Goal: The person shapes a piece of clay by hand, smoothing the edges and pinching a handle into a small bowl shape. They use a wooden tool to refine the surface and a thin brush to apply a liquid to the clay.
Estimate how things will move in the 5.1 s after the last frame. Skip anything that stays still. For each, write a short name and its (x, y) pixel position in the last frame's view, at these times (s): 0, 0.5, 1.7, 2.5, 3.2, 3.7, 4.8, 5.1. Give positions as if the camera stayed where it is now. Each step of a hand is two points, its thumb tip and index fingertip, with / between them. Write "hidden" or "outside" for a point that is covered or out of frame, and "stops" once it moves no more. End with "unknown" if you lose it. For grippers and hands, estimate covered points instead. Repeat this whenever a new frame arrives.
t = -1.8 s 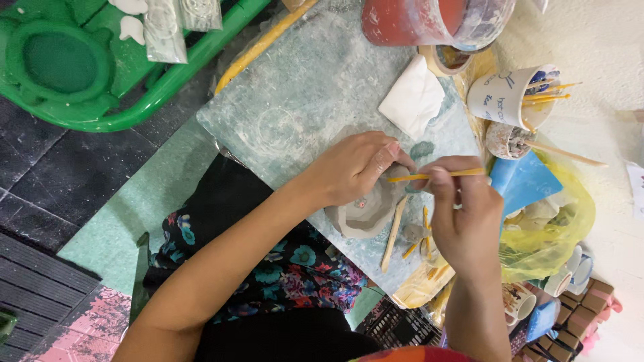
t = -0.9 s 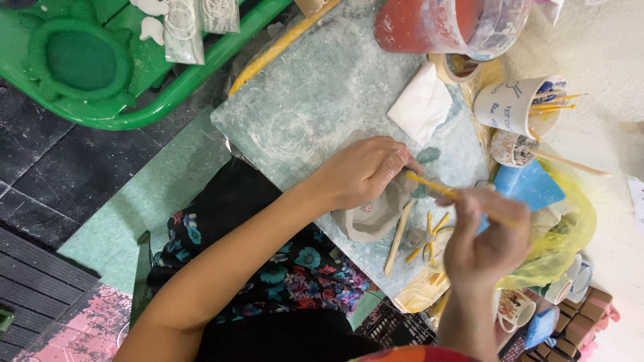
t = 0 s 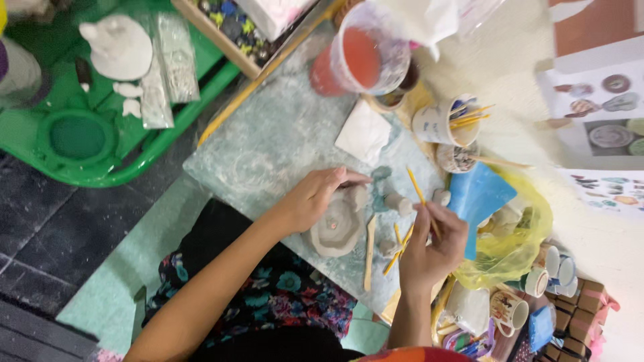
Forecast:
thin yellow brush: (423, 201) (404, 82) (350, 221) (354, 218) (351, 218) (351, 220) (370, 229) (365, 223)
small grey clay bowl with handle: (337, 223) (336, 224) (337, 208) (340, 208) (338, 209) (340, 208) (349, 212) (350, 212)
left hand: (342, 168)/(367, 182) (342, 176)/(366, 178) (338, 165)/(368, 161) (340, 167)/(369, 175) (341, 166)/(367, 176) (341, 164)/(367, 176) (350, 200)/(366, 172) (343, 195)/(363, 174)
right hand: (422, 213)/(435, 209) (398, 75)/(417, 75) (347, 242)/(357, 231) (352, 238)/(362, 228) (352, 238)/(356, 231) (351, 235)/(357, 229) (367, 247)/(377, 236) (362, 242)/(372, 231)

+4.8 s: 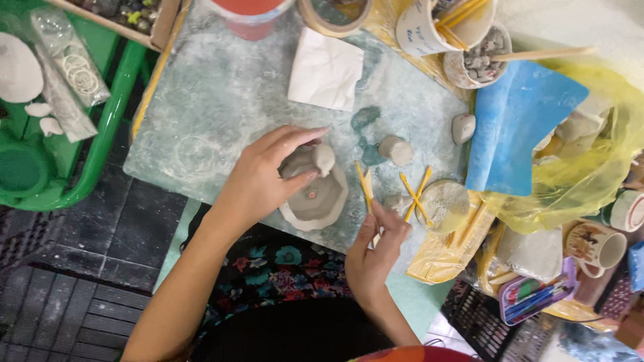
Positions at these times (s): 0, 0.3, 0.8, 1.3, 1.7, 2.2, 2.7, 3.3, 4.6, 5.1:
thin yellow brush: (367, 196) (362, 191) (363, 185) (364, 183) (360, 189) (374, 176) hidden hidden (370, 194) (370, 194)
small grey clay bowl with handle: (313, 193) (317, 191) (320, 192) (321, 196) (318, 194) (330, 191) (324, 200) stops
left hand: (316, 176)/(323, 136) (309, 171)/(323, 139) (302, 171)/(317, 144) (302, 178)/(318, 149) (300, 176)/(312, 150) (312, 193)/(327, 154) (320, 204)/(324, 155) (316, 191)/(334, 154) (309, 189)/(319, 156) (310, 188)/(318, 156)
right hand: (368, 218)/(376, 204) (361, 213)/(368, 199) (357, 210)/(365, 187) (358, 202)/(368, 190) (351, 207)/(365, 200) (349, 198)/(354, 168) (345, 193)/(346, 152) (342, 181)/(336, 166) (346, 172)/(326, 171) (342, 167)/(325, 169)

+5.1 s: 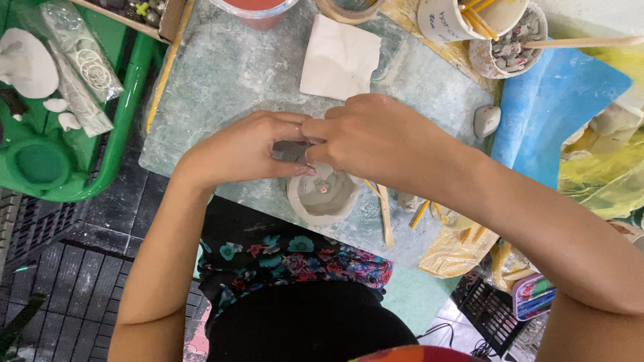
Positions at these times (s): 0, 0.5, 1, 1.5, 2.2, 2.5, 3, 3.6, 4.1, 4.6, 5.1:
left hand: (311, 178)/(321, 145) (307, 177)/(316, 145) (300, 176)/(316, 115) (313, 181)/(335, 138) (312, 176)/(331, 146) (311, 175)/(330, 147) (313, 175)/(330, 147) (313, 175)/(336, 147) (313, 171)/(335, 149) (313, 172)/(333, 147) (313, 174)/(334, 143)
right hand: (344, 158)/(326, 159) (344, 160)/(323, 151) (341, 170)/(320, 158) (346, 182)/(337, 139) (332, 178)/(339, 150) (333, 173)/(337, 154) (330, 172)/(336, 155) stops

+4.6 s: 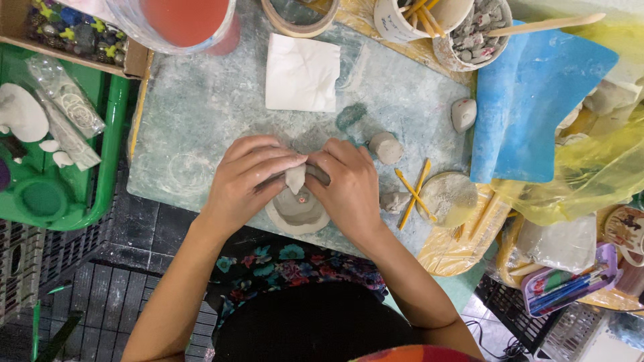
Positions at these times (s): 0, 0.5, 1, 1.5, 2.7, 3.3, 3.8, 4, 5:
left hand: (289, 183)/(300, 158) (290, 185)/(301, 154) (285, 183)/(291, 155) (285, 189)/(285, 150) (159, 198)/(109, 170) (22, 227)/outside (13, 230)/outside (17, 231)/outside (30, 175)/outside
right hand: (307, 179)/(310, 163) (306, 177)/(310, 162) (306, 182)/(306, 157) (304, 181)/(302, 154) (174, 184)/(144, 147) (13, 227)/outside (3, 225)/outside outside outside

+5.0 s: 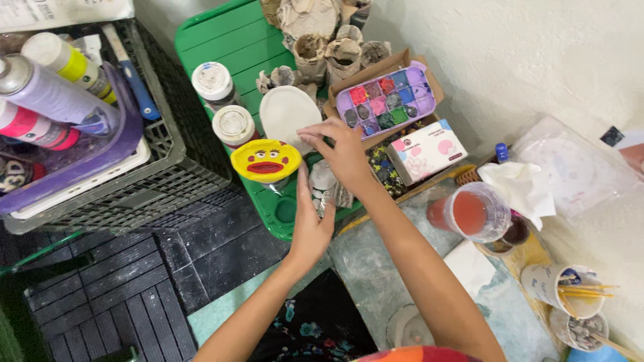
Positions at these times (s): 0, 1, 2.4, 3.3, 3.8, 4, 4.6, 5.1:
blue ceramic water cup: hidden outside outside outside (527, 351) (526, 349) (518, 343) (518, 343)
left hand: (331, 199)/(302, 165) (468, 312)/(518, 315) outside outside (493, 360)/(510, 329) (489, 358)/(505, 326) (453, 332)/(473, 310) (438, 301)/(449, 308)
right hand: (306, 139)/(302, 131) (485, 327)/(493, 323) outside outside outside/(553, 339) (497, 361)/(559, 341) (505, 360)/(508, 351) outside

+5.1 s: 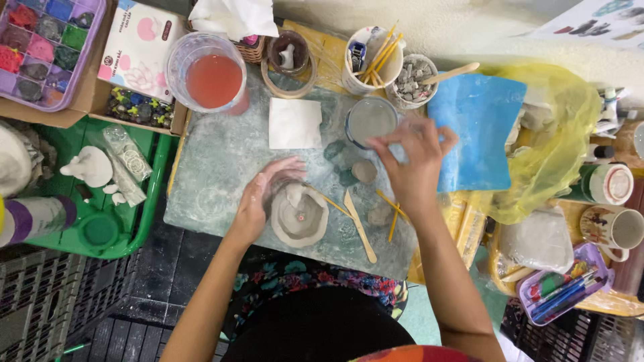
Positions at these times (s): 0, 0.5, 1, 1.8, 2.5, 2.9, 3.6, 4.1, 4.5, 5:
left hand: (261, 174)/(295, 160) (242, 184)/(287, 167) (247, 186)/(289, 168) (241, 193)/(278, 170) (237, 200)/(268, 173) (235, 197)/(268, 170) (239, 200)/(271, 174) (237, 201)/(268, 173) stops
right hand: (372, 144)/(383, 143) (316, 255)/(311, 215) (306, 248)/(312, 204) (299, 250)/(307, 208) (294, 235)/(303, 190) (290, 231)/(305, 186) (288, 233)/(309, 187) (306, 272)/(306, 229) (311, 273)/(307, 233) (320, 240)/(328, 199)

